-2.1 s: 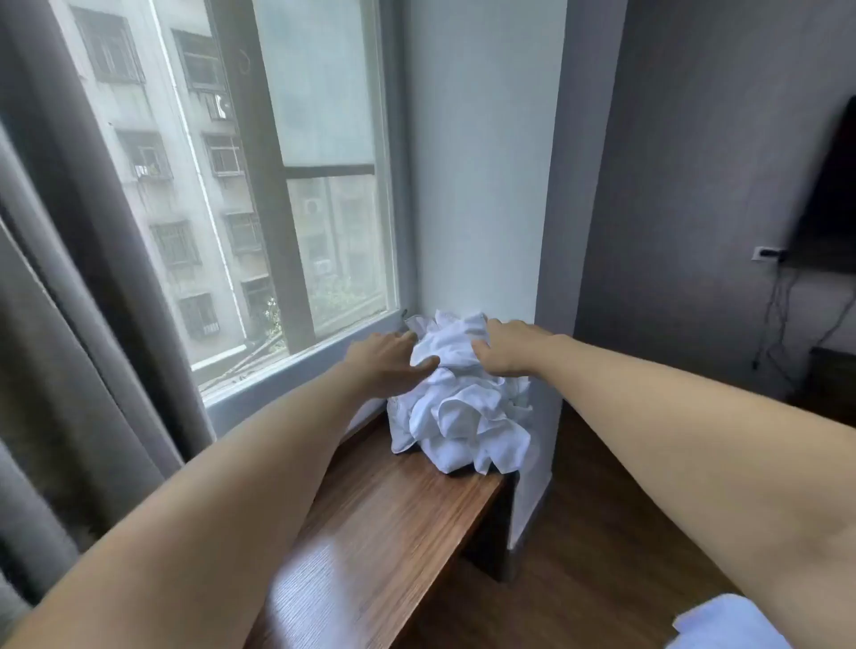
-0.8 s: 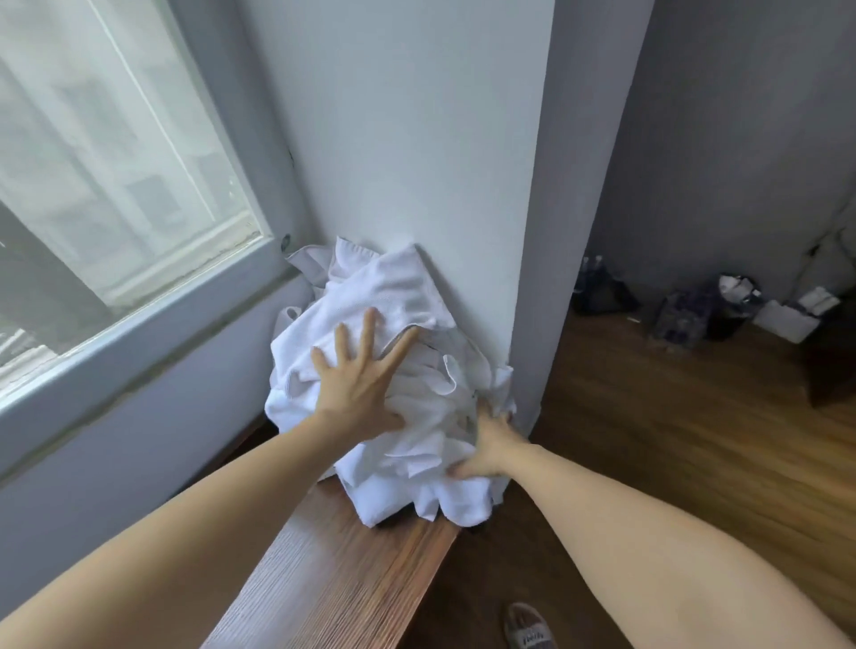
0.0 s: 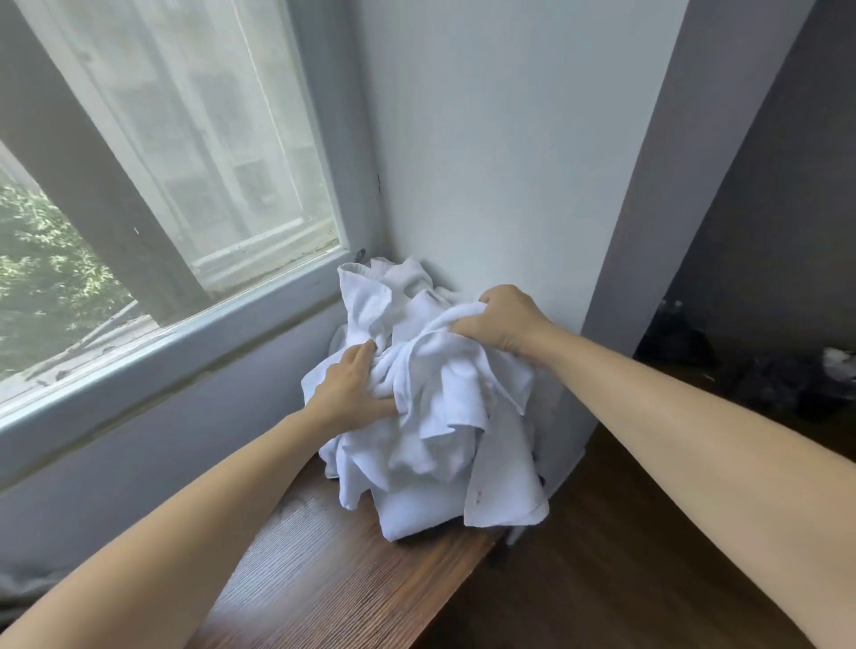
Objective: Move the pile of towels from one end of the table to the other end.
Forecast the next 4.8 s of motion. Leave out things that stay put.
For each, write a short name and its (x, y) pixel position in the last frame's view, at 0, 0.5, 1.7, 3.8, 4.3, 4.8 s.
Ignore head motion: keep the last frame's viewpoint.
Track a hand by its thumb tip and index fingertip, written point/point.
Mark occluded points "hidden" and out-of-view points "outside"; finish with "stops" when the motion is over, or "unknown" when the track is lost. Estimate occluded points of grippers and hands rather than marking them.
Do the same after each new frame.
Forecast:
large bunch of crumpled white towels: (428, 395) (422, 396) (449, 422) outside outside outside
left hand: (406, 407)/(380, 365) (407, 403)/(379, 361) (376, 344)/(372, 354) outside outside outside
right hand: (456, 330)/(490, 323) (459, 325)/(472, 347) unknown

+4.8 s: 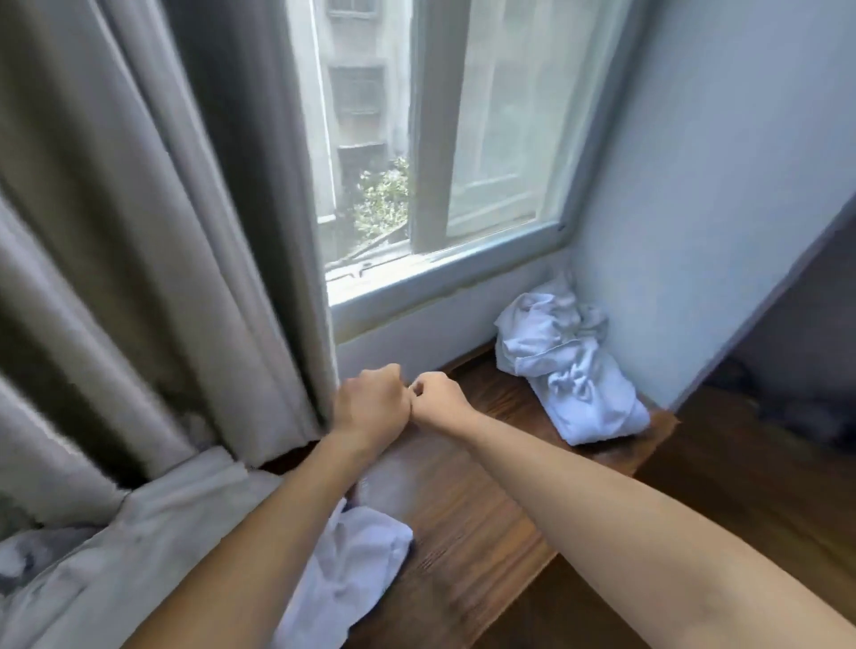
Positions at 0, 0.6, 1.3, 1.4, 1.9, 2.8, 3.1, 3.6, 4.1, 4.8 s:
small bunch of crumpled white towels: (551, 337) (525, 349) (522, 319) (519, 311) (372, 326) (148, 505) (138, 509) hidden hidden hidden
thick folded white bath towel: (598, 405) (598, 405) (598, 405) (598, 405) (598, 405) (598, 405) (598, 405) (598, 405) (572, 385) (565, 380)
left hand: (394, 385)/(395, 387) (572, 334)/(530, 314) (581, 292)/(577, 278) (594, 284)/(588, 266) (487, 269)/(440, 249) (127, 590)/(75, 547) (180, 563)/(134, 525) (472, 349)/(461, 339) (574, 369)/(540, 380) (577, 356)/(541, 367)
right hand: (402, 401)/(408, 413) (598, 352)/(617, 363) (606, 236)/(592, 275) (602, 224)/(581, 266) (449, 238)/(427, 258) (159, 554)/(166, 575) (191, 543)/(173, 519) (466, 373)/(465, 378) (603, 394)/(605, 416) (639, 372)/(649, 394)

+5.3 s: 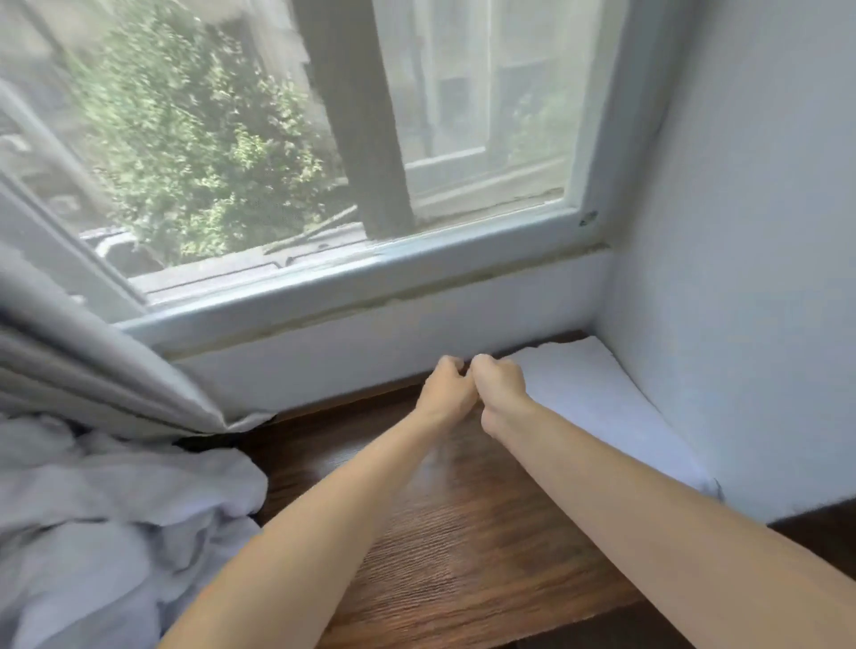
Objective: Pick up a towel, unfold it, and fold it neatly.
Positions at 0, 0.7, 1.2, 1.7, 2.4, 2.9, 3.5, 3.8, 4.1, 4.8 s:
white hand towel: hidden (42, 502) outside outside outside (1, 301) outside outside (17, 375) (64, 342)
left hand: (483, 372)/(468, 385) outside outside outside unknown
right hand: (477, 375)/(471, 372) (51, 519)/(87, 488) outside outside unknown

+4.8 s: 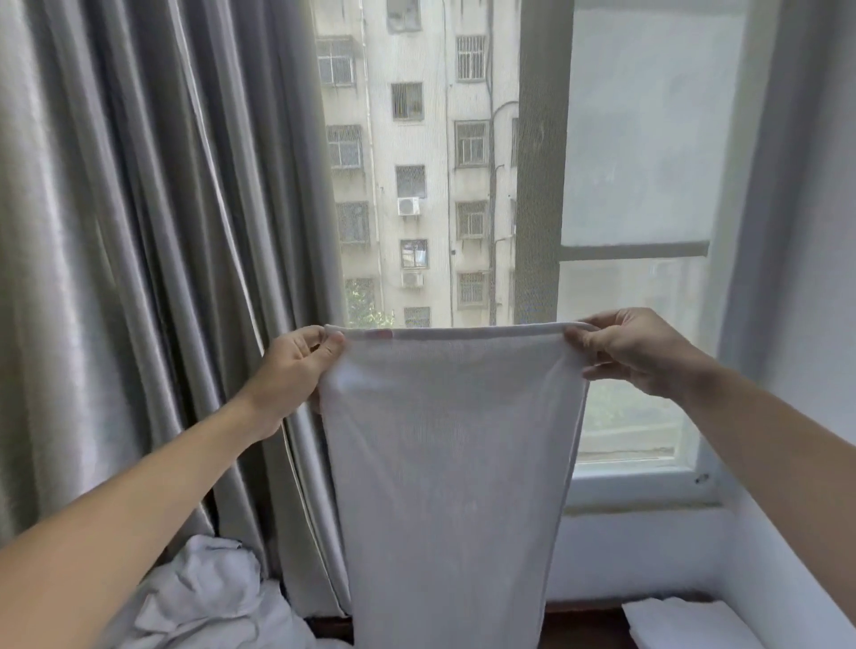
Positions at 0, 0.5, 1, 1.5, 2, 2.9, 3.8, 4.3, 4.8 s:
white hand towel: (455, 488) (470, 471) (504, 513) outside outside outside outside outside (481, 629)
left hand: (343, 334)/(353, 346) (368, 310)/(369, 316) (362, 405)/(373, 407) outside outside (423, 644)/outside (418, 630)/(422, 637) outside (369, 563)/(369, 564)
right hand: (564, 336)/(562, 338) (574, 302)/(571, 313) (617, 372)/(615, 381) outside outside outside (568, 637)/(571, 635) outside (578, 548)/(581, 549)

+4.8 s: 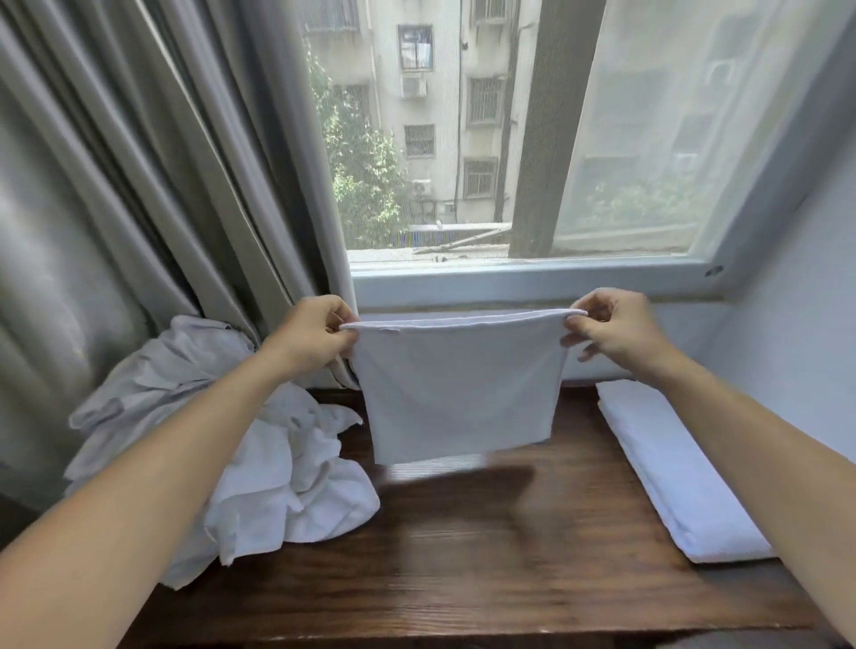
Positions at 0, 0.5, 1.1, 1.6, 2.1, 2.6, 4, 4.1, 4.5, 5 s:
white hand towel: (461, 385) (466, 458) (464, 519) (467, 490) (467, 492) (465, 496) stops
left hand: (350, 331)/(351, 332) (363, 495)/(368, 493) (372, 530)/(377, 528) (389, 446)/(379, 437) (388, 502)/(379, 506) (376, 516)/(366, 512) (374, 526)/(359, 513) (379, 521)/(367, 519) (403, 517)/(399, 527) (396, 517)/(396, 528)
right hand: (570, 321)/(573, 321) (583, 489)/(580, 488) (566, 536)/(565, 534) (540, 449)/(540, 449) (546, 509)/(558, 520) (556, 504)/(560, 515) (434, 523)/(431, 489) stops

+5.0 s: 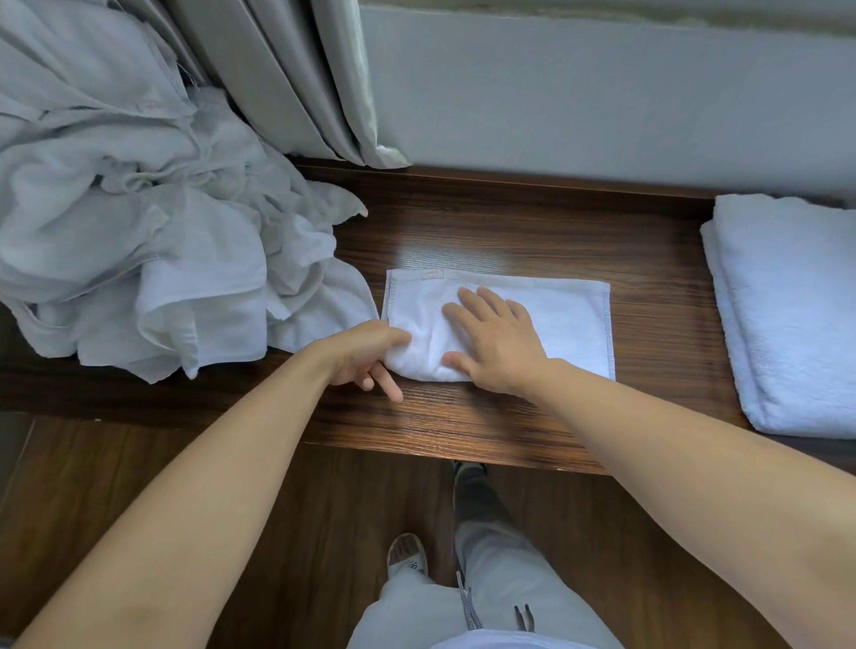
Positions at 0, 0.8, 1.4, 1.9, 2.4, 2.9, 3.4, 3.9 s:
white hand towel: (499, 328) (484, 330) (497, 325) (579, 233) (769, 319) outside outside outside
left hand: (405, 339)/(405, 349) (419, 275)/(406, 259) (425, 289)/(405, 276) (459, 188)/(432, 187) (684, 172)/(648, 197) outside outside outside/(846, 197)
right hand: (446, 354)/(449, 308) (566, 299)/(562, 280) (583, 294)/(589, 292) (727, 276)/(732, 273) outside outside outside outside

